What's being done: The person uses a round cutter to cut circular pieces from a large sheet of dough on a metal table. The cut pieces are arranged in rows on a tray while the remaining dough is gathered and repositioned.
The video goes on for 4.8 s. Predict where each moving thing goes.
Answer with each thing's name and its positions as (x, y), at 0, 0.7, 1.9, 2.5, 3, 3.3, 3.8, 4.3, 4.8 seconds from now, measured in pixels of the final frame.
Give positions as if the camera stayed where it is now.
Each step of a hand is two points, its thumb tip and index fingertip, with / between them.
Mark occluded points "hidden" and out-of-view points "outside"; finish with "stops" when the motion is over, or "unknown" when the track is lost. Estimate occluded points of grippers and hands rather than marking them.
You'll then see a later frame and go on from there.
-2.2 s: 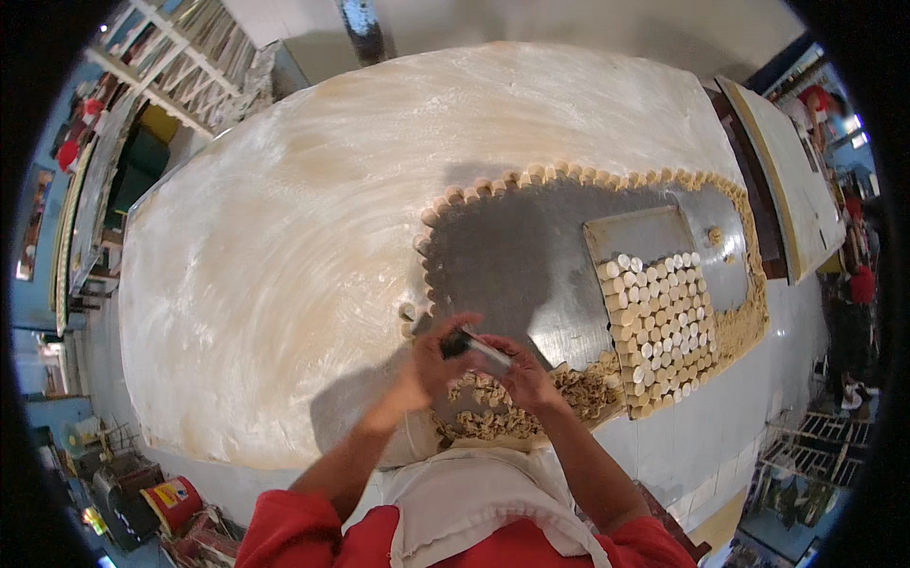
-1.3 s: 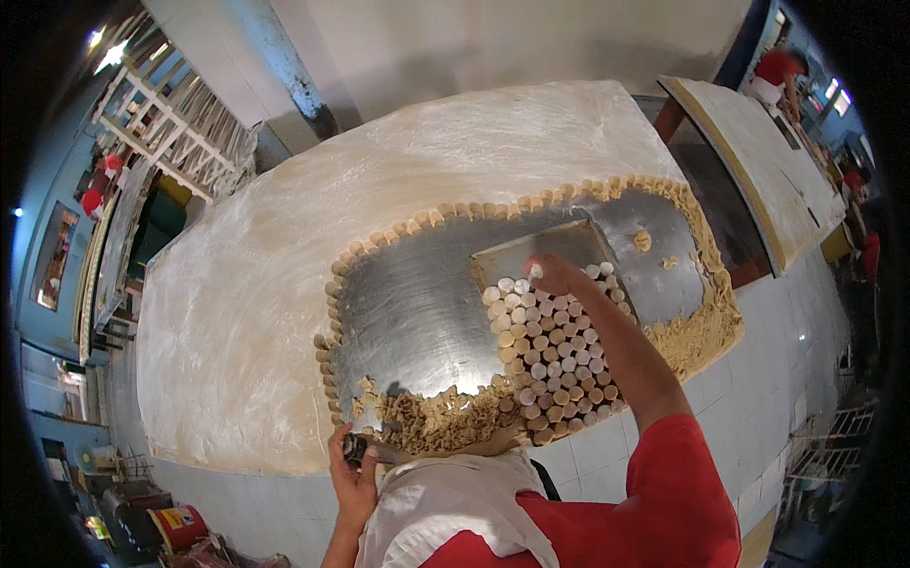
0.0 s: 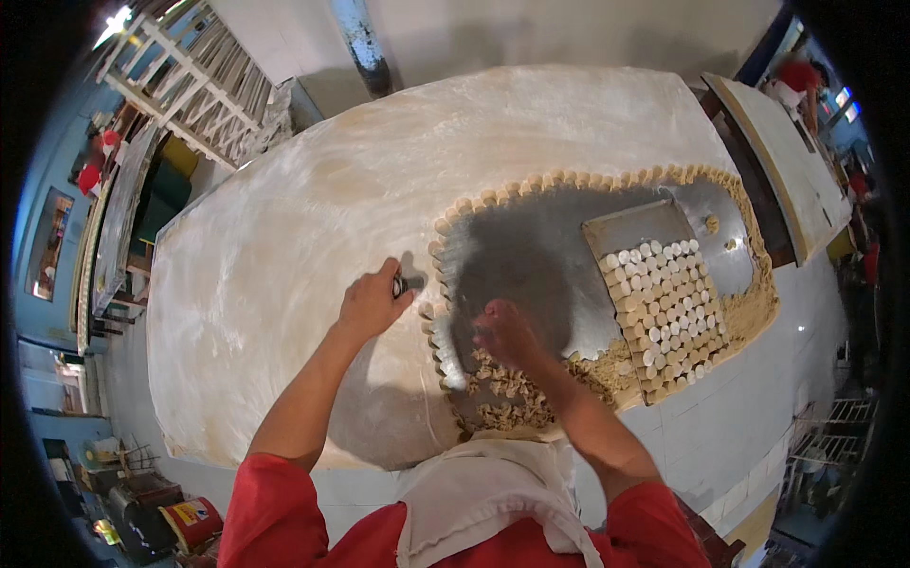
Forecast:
metal round cutter with black top: (402, 285) (431, 237) (472, 316) (482, 378) (491, 434) (478, 425) (491, 425) (442, 412) (385, 300)
left hand: (410, 294)/(392, 275) (433, 245)/(434, 226) (473, 318)/(476, 300) (568, 349)/(562, 306) (502, 441)/(483, 419) (493, 434)/(470, 413) (506, 433)/(473, 411) (454, 419)/(430, 405) (390, 310)/(375, 291)
right hand: (484, 332)/(482, 319) (450, 247)/(449, 234) (485, 362)/(488, 344) (585, 316)/(557, 317) (638, 243)/(635, 222) (637, 226)/(635, 206) (647, 223)/(640, 216) (524, 315)/(517, 302) (489, 350)/(491, 333)

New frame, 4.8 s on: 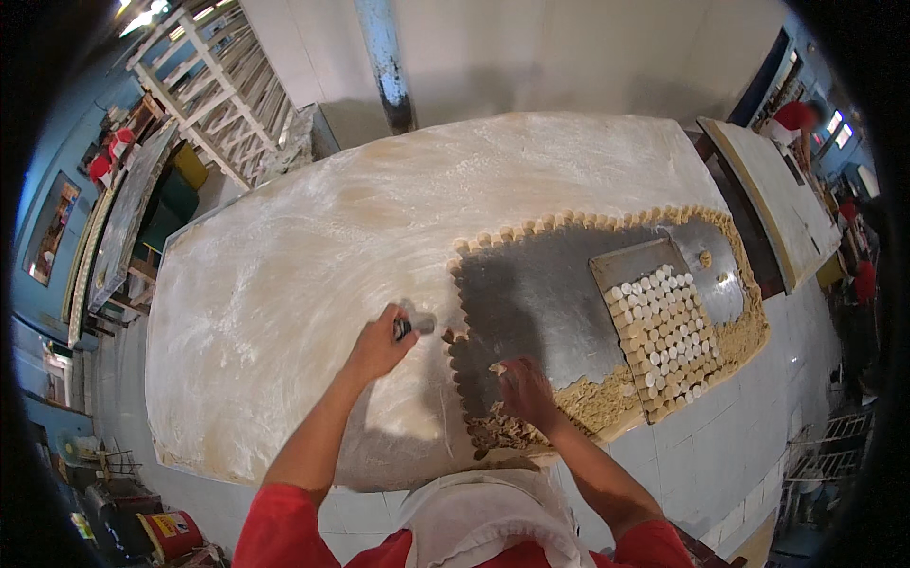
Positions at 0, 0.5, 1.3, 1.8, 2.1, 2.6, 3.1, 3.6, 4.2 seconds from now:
metal round cutter with black top: (409, 327) (443, 254) (457, 318) (443, 323) (435, 310) (436, 317) (459, 395) (454, 428) (514, 411)
round dough piece: hidden hidden (480, 340) (461, 354) (460, 364) (496, 361) (504, 363) hidden hidden
round dough piece: hidden hidden hidden hidden hidden hidden (492, 379) (489, 402) hidden
left hand: (415, 336)/(400, 318) (444, 263)/(440, 244) (460, 318)/(452, 305) (446, 334)/(442, 315) (435, 316)/(425, 302) (447, 324)/(445, 311) (484, 386)/(479, 374) (482, 410)/(478, 399) (535, 405)/(527, 387)
right hand: (502, 380)/(504, 364) (470, 295)/(473, 279) (490, 403)/(495, 397) (477, 368)/(484, 350) (459, 366)/(463, 352) (499, 360)/(494, 354) (522, 362)/(510, 352) (507, 386)/(488, 368) (617, 320)/(612, 304)

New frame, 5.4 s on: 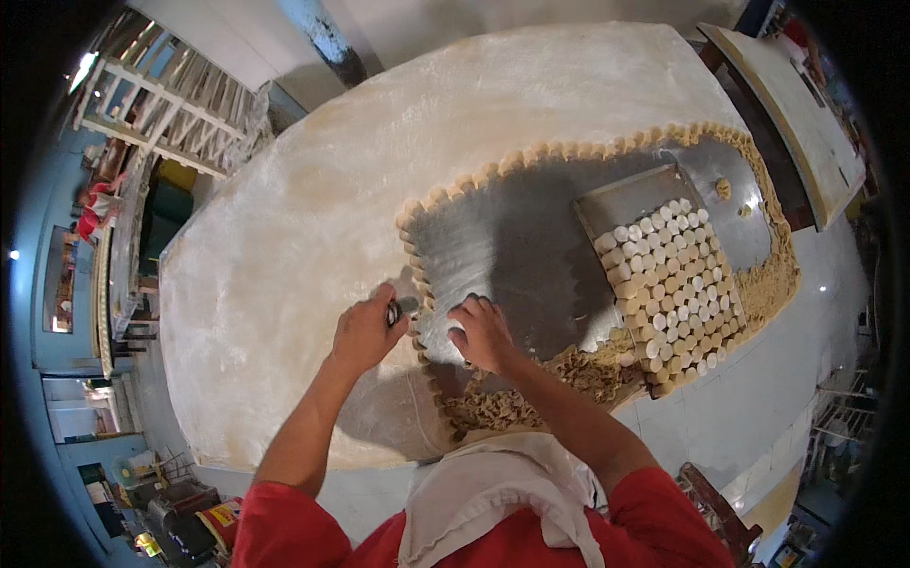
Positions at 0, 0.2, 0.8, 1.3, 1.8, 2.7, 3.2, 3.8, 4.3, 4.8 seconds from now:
metal round cutter with black top: (397, 310) (414, 304) (416, 312) (405, 296) (417, 298) (532, 333) (514, 426) (523, 417) (398, 366) (400, 273)
round dough piece: hidden hidden hidden hidden hidden (607, 303) (679, 194) (577, 222) hidden hidden
left hand: (405, 321)/(390, 303) (415, 314)/(406, 292) (419, 321)/(414, 304) (408, 302)/(398, 284) (426, 312)/(422, 295) (547, 341)/(520, 300) (516, 425)/(486, 403) (528, 418)/(500, 393) (408, 375)/(380, 360) (403, 281)/(392, 262)
right hand: (454, 334)/(451, 313) (447, 323)/(448, 303) (457, 306)/(450, 293) (455, 315)/(448, 294) (438, 350)/(434, 334) (630, 282)/(605, 284) (678, 205)/(670, 190) (583, 228)/(567, 220) (522, 281)/(509, 264) (438, 297)/(437, 276)

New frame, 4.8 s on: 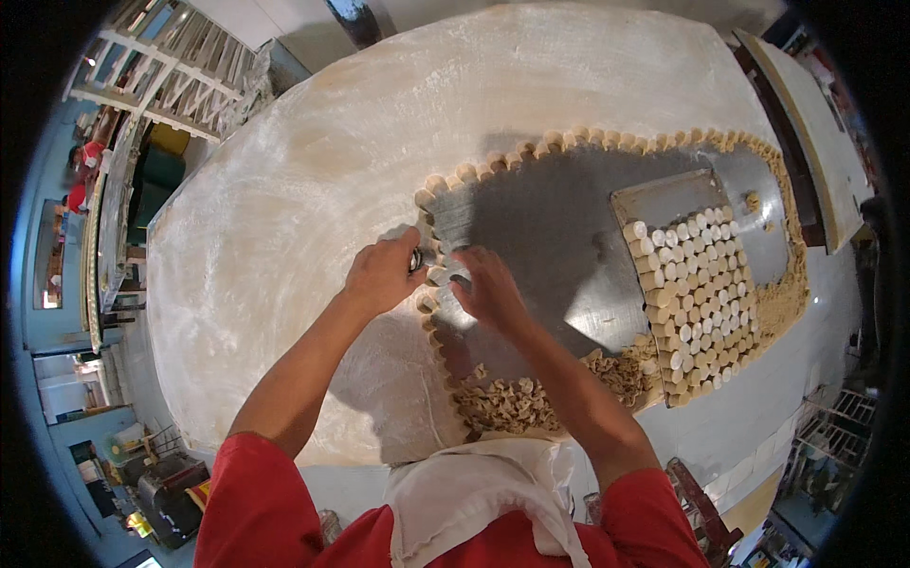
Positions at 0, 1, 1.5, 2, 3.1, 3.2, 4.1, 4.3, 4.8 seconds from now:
metal round cutter with black top: (419, 260) (413, 245) (422, 280) (491, 394) (504, 376) (489, 392) (454, 416) (398, 351) (406, 228)
left hand: (422, 269)/(410, 246) (418, 253)/(406, 235) (430, 286)/(436, 274) (491, 400)/(503, 370) (513, 389)/(501, 351) (505, 397)/(488, 362) (465, 415)/(444, 399) (411, 356)/(379, 344) (408, 236)/(399, 215)
right hand: (456, 286)/(457, 262) (451, 264)/(451, 242) (445, 341)/(443, 326) (514, 412)/(503, 371) (684, 246)/(683, 211) (681, 211)/(684, 177) (615, 242)/(607, 215) (613, 251)/(614, 219) (443, 262)/(447, 237)

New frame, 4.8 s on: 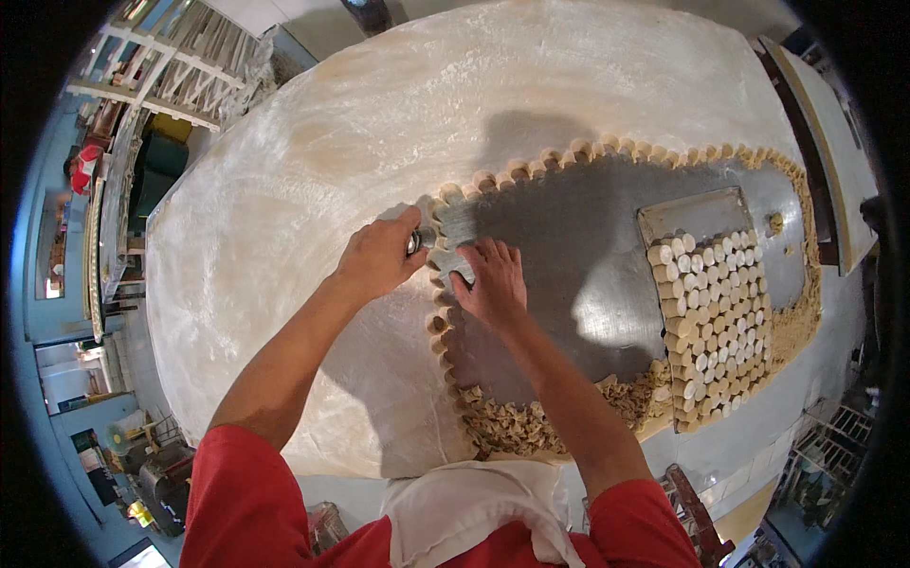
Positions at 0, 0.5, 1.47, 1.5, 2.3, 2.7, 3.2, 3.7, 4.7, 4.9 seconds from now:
metal round cutter with black top: (417, 241) (431, 256) (393, 219) (392, 214) (465, 318) (545, 430) (507, 441) (495, 446) (405, 321) (419, 314)
left hand: (419, 251)/(409, 227) (432, 265)/(431, 235) (401, 233)/(393, 210) (395, 228)/(387, 206) (463, 310)/(471, 292) (555, 434)/(540, 387) (521, 429)/(505, 395) (510, 438)/(487, 409) (410, 334)/(386, 314) (425, 323)/(411, 297)
right hand: (456, 275)/(461, 249) (467, 246)/(459, 221) (461, 236)/(457, 219) (460, 238)/(456, 221) (480, 371)/(486, 350) (584, 417)/(535, 372) (704, 288)/(683, 249) (689, 232)/(680, 211) (475, 338)/(474, 310) (447, 331)/(453, 300)

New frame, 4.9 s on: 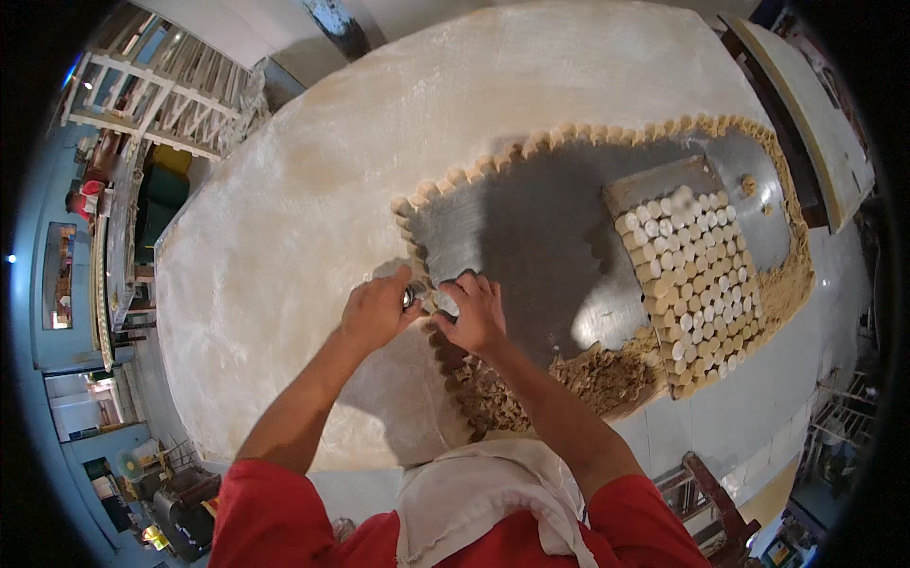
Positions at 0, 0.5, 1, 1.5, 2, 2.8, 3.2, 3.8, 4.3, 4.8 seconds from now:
metal round cutter with black top: (411, 297) (420, 314) (400, 284) (396, 291) (501, 366) (593, 371) (579, 374) (586, 390) (583, 405) (572, 408)
round dough piece: hidden hidden hidden hidden hidden (711, 221) (680, 186) (668, 176) (674, 182) hidden
left hand: (417, 305)/(403, 282) (430, 318)/(426, 294) (405, 291)/(391, 273) (405, 296)/(413, 285) (496, 375)/(504, 323) (602, 363)/(587, 334) (585, 362)/(558, 340) (592, 386)/(570, 357) (589, 403)/(572, 372) (579, 413)/(561, 385)
right hand: (441, 316)/(444, 287) (457, 288)/(448, 268) (441, 300)/(439, 273) (436, 349)/(433, 333) (521, 377)/(515, 343) (705, 221)/(699, 200) (680, 195)/(668, 181) (668, 186)/(659, 178) (679, 189)/(662, 177) (607, 230)/(603, 226)

